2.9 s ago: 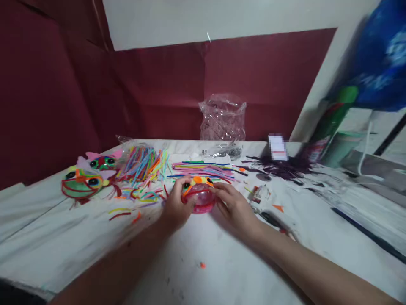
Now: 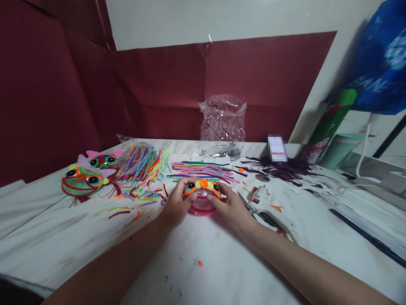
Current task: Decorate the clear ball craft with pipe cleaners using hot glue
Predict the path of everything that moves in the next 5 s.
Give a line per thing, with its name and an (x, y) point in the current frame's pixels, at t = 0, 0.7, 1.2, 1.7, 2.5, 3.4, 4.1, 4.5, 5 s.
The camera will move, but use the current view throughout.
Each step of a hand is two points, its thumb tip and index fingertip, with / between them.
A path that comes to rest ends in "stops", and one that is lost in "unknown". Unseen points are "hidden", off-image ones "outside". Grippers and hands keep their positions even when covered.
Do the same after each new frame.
right hand: (208, 195)/(211, 183) (208, 195)/(210, 183) (218, 184)/(209, 182) (209, 196)/(210, 182) (211, 190)/(210, 182) (211, 194)/(211, 186) unknown

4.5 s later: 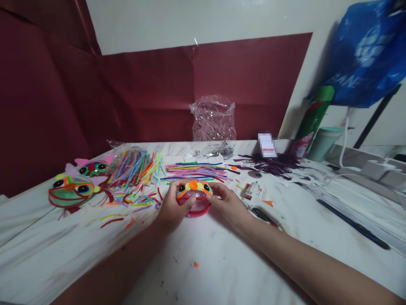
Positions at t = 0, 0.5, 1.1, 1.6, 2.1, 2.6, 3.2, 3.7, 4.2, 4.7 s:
right hand: (205, 194)/(205, 186) (201, 197)/(204, 184) (200, 197)/(205, 184) (206, 191)/(204, 186) (206, 191)/(205, 186) (207, 191)/(205, 186) (200, 201)/(204, 185) stops

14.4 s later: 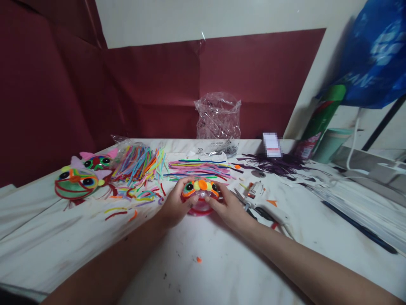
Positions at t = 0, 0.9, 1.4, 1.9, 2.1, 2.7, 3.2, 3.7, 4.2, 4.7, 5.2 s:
left hand: (197, 196)/(194, 180) (200, 200)/(194, 182) (197, 198)/(194, 181) (199, 199)/(195, 181) (197, 197)/(194, 180) (199, 200)/(195, 181) (199, 200)/(196, 181) (201, 206)/(193, 180) (200, 207)/(189, 173) (200, 206)/(192, 177) (201, 211)/(192, 177)
right hand: (205, 196)/(209, 183) (204, 198)/(209, 183) (206, 198)/(208, 183) (204, 198)/(208, 184) (206, 197)/(209, 183) (205, 198)/(209, 184) (203, 199)/(207, 183) (202, 211)/(208, 178) (205, 208)/(210, 176) (207, 209)/(208, 178) (207, 197)/(211, 177)

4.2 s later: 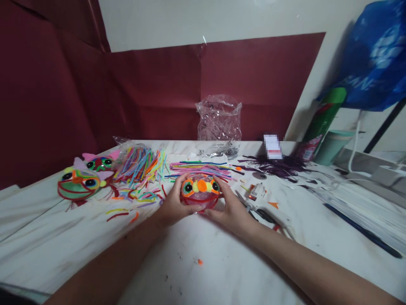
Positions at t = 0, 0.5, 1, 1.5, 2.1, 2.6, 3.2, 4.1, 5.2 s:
orange pipe cleaner triangle: hidden hidden hidden (175, 196) (175, 196) (175, 196) (175, 196) (173, 178) (182, 188)
left hand: (202, 208)/(191, 174) (202, 208)/(194, 178) (203, 213)/(193, 179) (207, 216)/(198, 181) (207, 217)/(196, 179) (200, 204)/(185, 173) (178, 176)/(177, 183) (178, 179)/(175, 184) (184, 182)/(185, 183)
right hand: (206, 210)/(211, 178) (208, 211)/(209, 180) (209, 198)/(212, 179) (209, 198)/(210, 183) (212, 192)/(212, 180) (253, 156)/(250, 157) (263, 183)/(262, 185) (275, 214)/(270, 211) unknown

